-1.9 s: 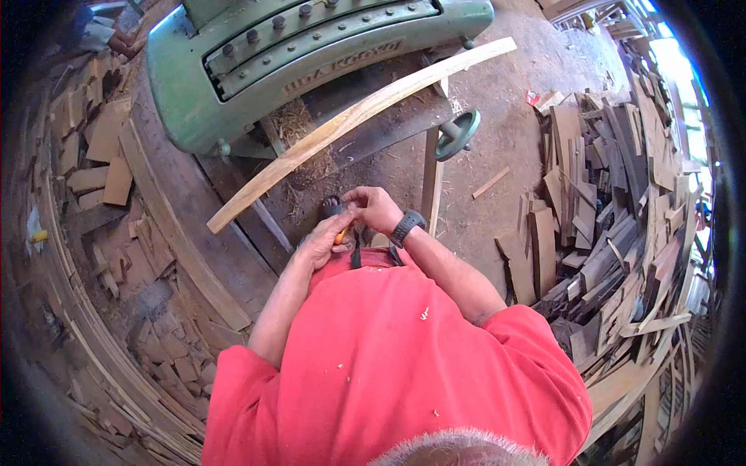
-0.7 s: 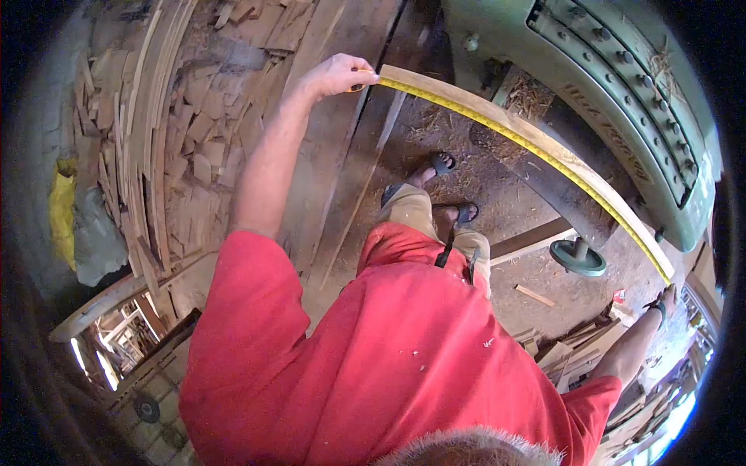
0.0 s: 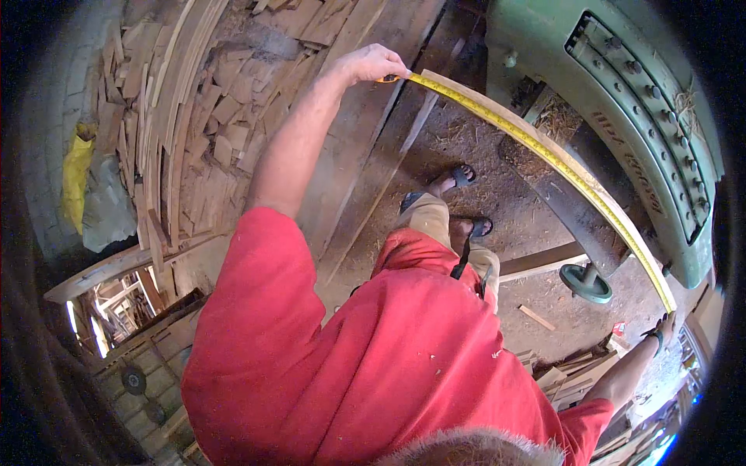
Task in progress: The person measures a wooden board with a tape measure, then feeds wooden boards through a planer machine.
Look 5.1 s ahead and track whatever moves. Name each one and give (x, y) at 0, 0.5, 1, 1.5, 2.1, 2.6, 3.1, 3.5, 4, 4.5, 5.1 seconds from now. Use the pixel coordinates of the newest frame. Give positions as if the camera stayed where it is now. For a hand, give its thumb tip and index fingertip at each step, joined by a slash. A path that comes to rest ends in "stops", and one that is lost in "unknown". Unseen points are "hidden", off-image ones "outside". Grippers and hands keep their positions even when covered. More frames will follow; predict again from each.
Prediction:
yellow-orange tape measure: (388, 78) (388, 77) (404, 84) (416, 77) (464, 143) (535, 272) (534, 324) (512, 320) (527, 292) (530, 300) (509, 297)
short pale wooden board: (571, 161) (571, 161) (571, 161) (571, 161) (571, 161) (571, 161) (579, 159) (544, 186) (534, 218) (521, 237) (508, 235)
left hand: (408, 75)/(401, 78) (408, 75)/(399, 78) (430, 84)/(412, 82) (441, 78)/(414, 83) (446, 115)/(426, 121) (555, 270)/(531, 272) (571, 187)/(578, 158) (547, 212)/(542, 197) (514, 241)/(517, 217) (488, 265)/(518, 254) (462, 230)/(444, 228)
right hand: (675, 310)/(674, 310) (674, 310)/(674, 312) (675, 309)/(673, 309) (655, 303)/(664, 303) (662, 314)/(659, 312) (568, 283)/(562, 272) (550, 329)/(549, 323) (534, 322)/(534, 311) (556, 288)/(554, 274) (559, 294)/(550, 277) (535, 286)/(531, 272)

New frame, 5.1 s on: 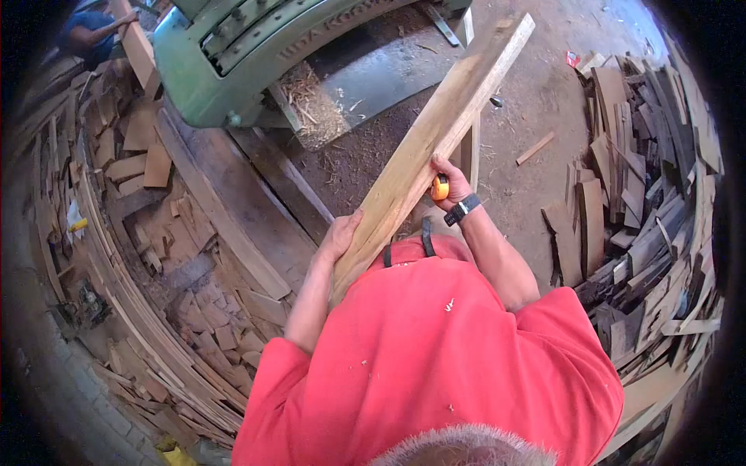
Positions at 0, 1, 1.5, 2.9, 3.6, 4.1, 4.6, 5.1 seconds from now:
yellow-orange tape measure: (439, 188) (399, 220) (471, 218) (413, 191) (423, 224) (424, 212) (432, 189) (458, 240)
short pale wooden board: (420, 157) (387, 167) (445, 155) (372, 169) (379, 198) (372, 180) (366, 146) (357, 142)
left hand: (360, 212)/(362, 225) (334, 243)/(352, 253) (379, 246)/(368, 252) (402, 254)/(393, 251) (387, 231)/(384, 225) (407, 259)/(404, 251) (415, 234)/(404, 228) (398, 217)/(404, 214)
right hand: (435, 156)/(424, 155) (378, 195)/(376, 191) (454, 194)/(444, 190) (386, 162)/(389, 173) (392, 211)/(395, 209) (393, 193)/(397, 197) (401, 171)/(408, 176) (428, 234)/(434, 231)

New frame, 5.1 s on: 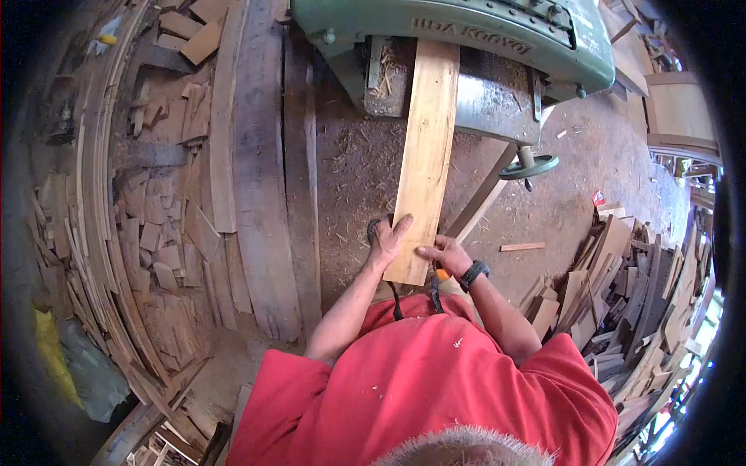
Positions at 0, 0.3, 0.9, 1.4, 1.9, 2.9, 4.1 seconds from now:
yellow-orange tape measure: (442, 271) (444, 261) hidden hidden (498, 207) (367, 33) outside
short pale wooden board: (430, 128) (431, 122) (428, 123) (427, 117) (429, 100) outside outside
green planer handwheel: (529, 168) (529, 168) (529, 168) (528, 172) (529, 168) (424, 81) hidden
left hand: (410, 216)/(409, 219) (414, 204)/(412, 209) (415, 197)/(407, 202) (419, 167)/(413, 175) (417, 150)/(412, 159) (261, 201)/(264, 207) (265, 32)/(264, 43)
right hand: (420, 250)/(423, 251) (424, 235)/(423, 238) (522, 186)/(538, 184) (508, 174)/(524, 172) (501, 192)/(502, 185) (383, 1)/(361, 1) unknown

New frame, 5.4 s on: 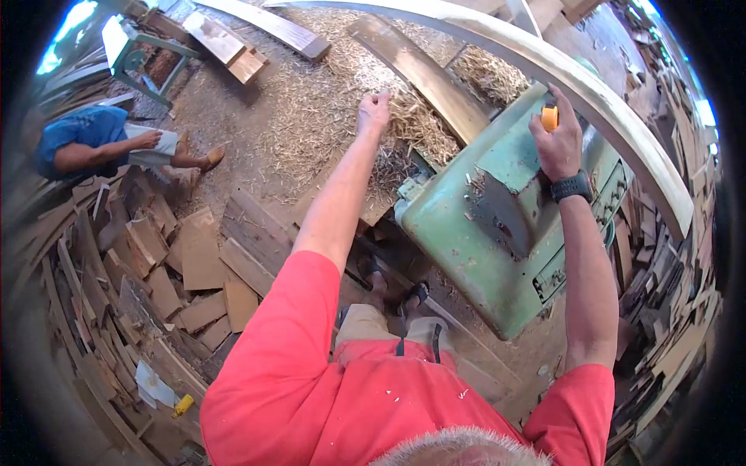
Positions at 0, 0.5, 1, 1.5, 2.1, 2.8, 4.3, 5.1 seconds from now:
yellow-orange tape measure: (549, 118) (549, 117) (548, 116) (546, 116) (546, 115) (545, 115) (547, 117) (579, 169)
short pale wooden board: (422, 77) (422, 77) (416, 70) (419, 72) (416, 73) (414, 69) (307, 97) (353, 278)
left hand: (387, 91)/(383, 101) (398, 80)/(393, 93) (416, 81)/(392, 87) (416, 77)/(406, 81) (416, 71)/(407, 77) (414, 69)/(407, 73) (288, 88)/(298, 84) (318, 267)/(348, 222)
right hand: (538, 116)/(551, 87) (539, 115)/(549, 87) (537, 115)/(545, 86) (536, 114)/(543, 85) (535, 113)/(542, 84) (535, 114)/(542, 83) (540, 117)/(550, 86) (566, 168)/(577, 144)

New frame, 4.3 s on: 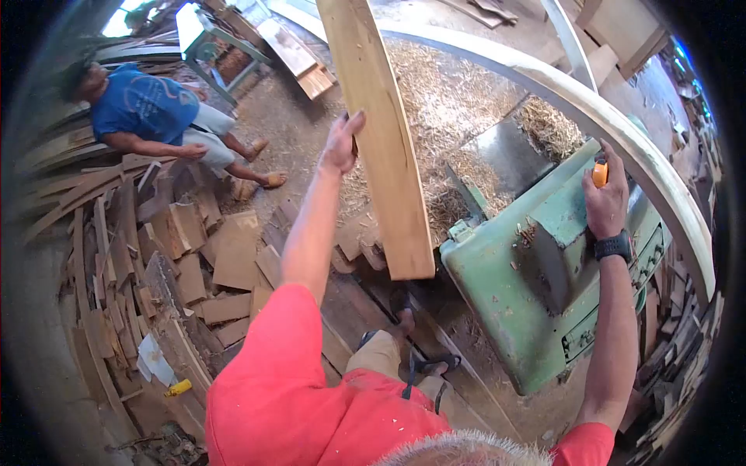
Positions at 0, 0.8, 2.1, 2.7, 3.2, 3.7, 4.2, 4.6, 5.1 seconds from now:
yellow-orange tape measure: (599, 174) (623, 227) outside outside outside (610, 447) (630, 427) (636, 418) (639, 401)
short pale wooden board: (379, 122) (374, 242) (577, 378) (575, 378) (589, 360) (596, 347) (591, 340) (591, 336) (597, 328)
left hand: (363, 110)/(371, 108) (365, 286)/(401, 249) (595, 427)/(592, 418) (614, 392)/(605, 388) (629, 377)/(626, 378) (640, 361)/(635, 367) (634, 348)/(638, 350) (635, 357)/(638, 359) (645, 348)/(640, 351)
right hand: (593, 173)/(604, 143) (612, 225)/(624, 202) outside (548, 465)/(549, 461) (584, 464)/(589, 465) (609, 441)/(616, 441) (628, 422)/(636, 419) (635, 414)/(642, 410) (640, 395)/(640, 397)

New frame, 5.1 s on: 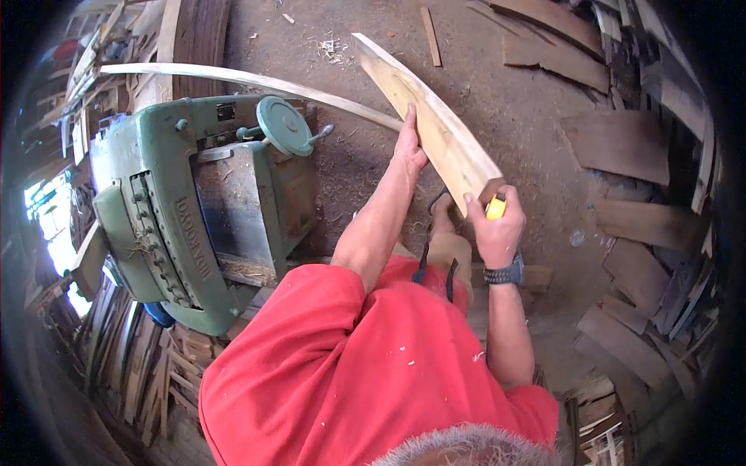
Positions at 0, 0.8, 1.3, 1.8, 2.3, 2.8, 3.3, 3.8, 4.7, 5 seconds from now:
yellow-orange tape measure: (495, 207) (520, 150) (493, 257) hidden hidden hidden hidden hidden hidden hidden
short pale wooden board: (429, 116) (452, 98) (452, 77) stops
long thick wooden plank: (89, 261) (89, 261) (89, 261) (89, 261) (89, 261) (89, 261) (89, 261) (89, 261) (92, 278) (99, 274)
left hand: (411, 103)/(434, 105) (406, 184)/(405, 181) (370, 211)/(368, 208) (393, 202)/(387, 199) (379, 184)/(376, 183) (287, 210)/(303, 203) (139, 315)/(136, 293) (95, 305)/(92, 272) (84, 308)/(80, 294) (98, 311)/(94, 295)
right hand: (473, 198)/(496, 195) (507, 136)/(516, 137) (482, 264)/(492, 265) (501, 278)/(494, 274) (506, 257)/(497, 253) (489, 224)/(482, 224) (438, 141)/(437, 138) (58, 295)/(60, 278) (80, 285)/(85, 280) (95, 276)/(99, 260)

